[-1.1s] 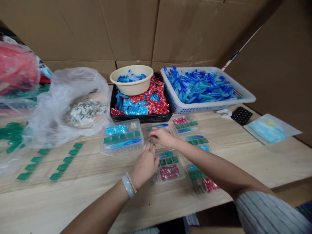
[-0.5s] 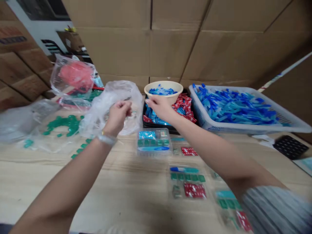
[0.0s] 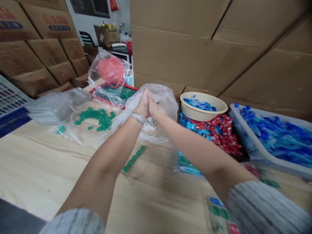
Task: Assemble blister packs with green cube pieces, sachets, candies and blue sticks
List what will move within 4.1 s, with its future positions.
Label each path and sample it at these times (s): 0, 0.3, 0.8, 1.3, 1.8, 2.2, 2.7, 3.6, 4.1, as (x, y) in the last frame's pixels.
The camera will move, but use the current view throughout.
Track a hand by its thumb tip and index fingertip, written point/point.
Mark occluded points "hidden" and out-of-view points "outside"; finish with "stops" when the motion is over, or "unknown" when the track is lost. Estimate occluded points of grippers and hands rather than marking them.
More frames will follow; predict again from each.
clear strip of green cubes: (134, 159) (134, 159) (133, 199) outside outside (308, 219) (281, 209) (274, 206) (245, 191)
blister pack with red sachet: (229, 175) (229, 175) (229, 175) (229, 175) (229, 175) (229, 175) (229, 175) (229, 187) (218, 177)
left hand: (144, 87)/(153, 88) (130, 87)/(148, 87) outside/(139, 227) outside outside/(278, 225) (260, 201)/(251, 194) (258, 228)/(245, 206) (290, 203)/(286, 190) (238, 195)/(228, 188)

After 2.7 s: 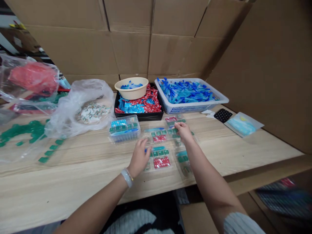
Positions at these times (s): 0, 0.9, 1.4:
clear strip of green cubes: (162, 132) (157, 132) (153, 133)
left hand: (152, 147)/(150, 141) (154, 125)/(156, 119) (152, 138)/(150, 137)
right hand: (173, 123)/(175, 126) (166, 126)/(167, 127) (162, 131)/(164, 132)

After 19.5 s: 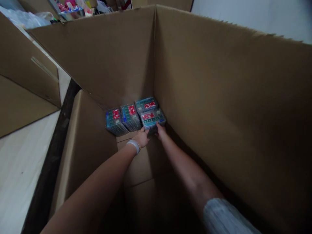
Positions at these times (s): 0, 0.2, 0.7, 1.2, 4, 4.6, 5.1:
stack of filled blister packs: (153, 120) (152, 120) (150, 122) (146, 124) hidden hidden hidden
left hand: (148, 140)/(149, 130) (141, 148)/(142, 137) (134, 166)/(138, 154) (133, 160)/(133, 154) unknown
right hand: (156, 125)/(155, 123) (150, 122)/(152, 115) (146, 117)/(146, 110) (146, 118)/(148, 107) unknown

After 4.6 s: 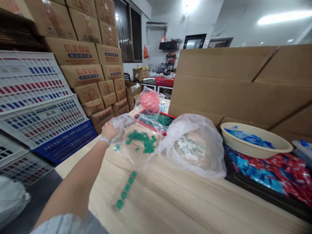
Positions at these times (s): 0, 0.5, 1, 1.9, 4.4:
stack of empty clear blister trays: (122, 122) (149, 156) (191, 210) (219, 220) (219, 220)
white plastic bag of candies: (193, 146) (193, 146) (193, 146) (197, 135) (200, 138)

